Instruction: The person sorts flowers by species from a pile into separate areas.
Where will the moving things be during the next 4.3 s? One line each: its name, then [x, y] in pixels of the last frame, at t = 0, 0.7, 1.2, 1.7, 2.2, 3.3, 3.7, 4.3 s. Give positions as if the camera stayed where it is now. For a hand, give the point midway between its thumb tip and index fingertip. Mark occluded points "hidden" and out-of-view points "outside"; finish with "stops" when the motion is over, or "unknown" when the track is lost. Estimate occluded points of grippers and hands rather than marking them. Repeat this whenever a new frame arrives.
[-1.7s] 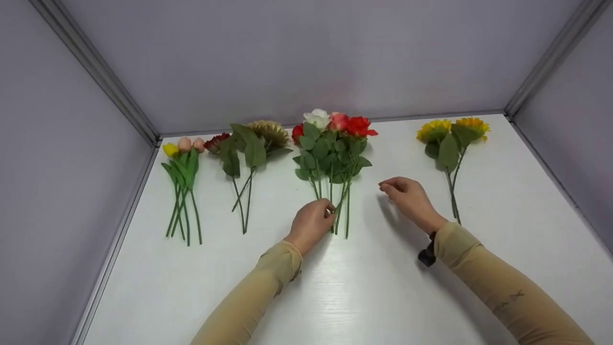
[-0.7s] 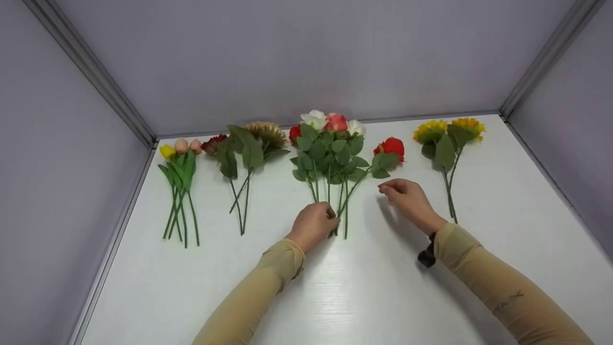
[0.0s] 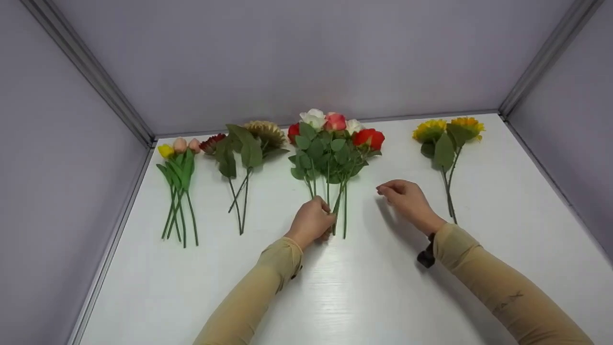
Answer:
yellow sunflower with straight stem: [442, 164] [442, 164] [442, 164] [443, 165] [447, 165] [359, 147] [346, 150] [289, 156]
left hand: [332, 214] [362, 205] [416, 250] unknown
right hand: [380, 187] [410, 168] [448, 162] [443, 176] [447, 177] [357, 165] [343, 168] [306, 178]

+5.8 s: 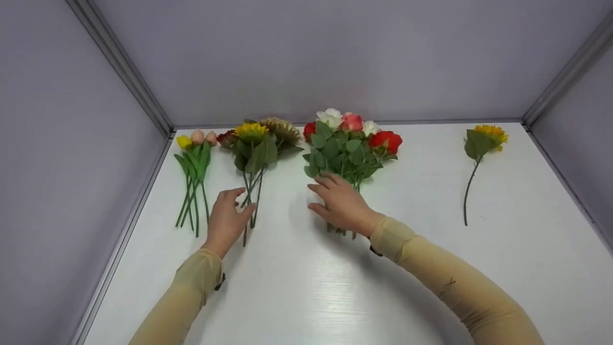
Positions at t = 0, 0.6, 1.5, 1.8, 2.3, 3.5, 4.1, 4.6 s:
yellow sunflower with curved stem: [476, 166] [476, 166] [477, 167] [476, 167] [457, 143] [332, 161] [263, 156] [262, 163]
left hand: [255, 196] [352, 220] [426, 260] [424, 259] [412, 231] [330, 212] [260, 200] unknown
right hand: [311, 194] [436, 162] [470, 173] [468, 176] [446, 156] [329, 175] [312, 184] unknown

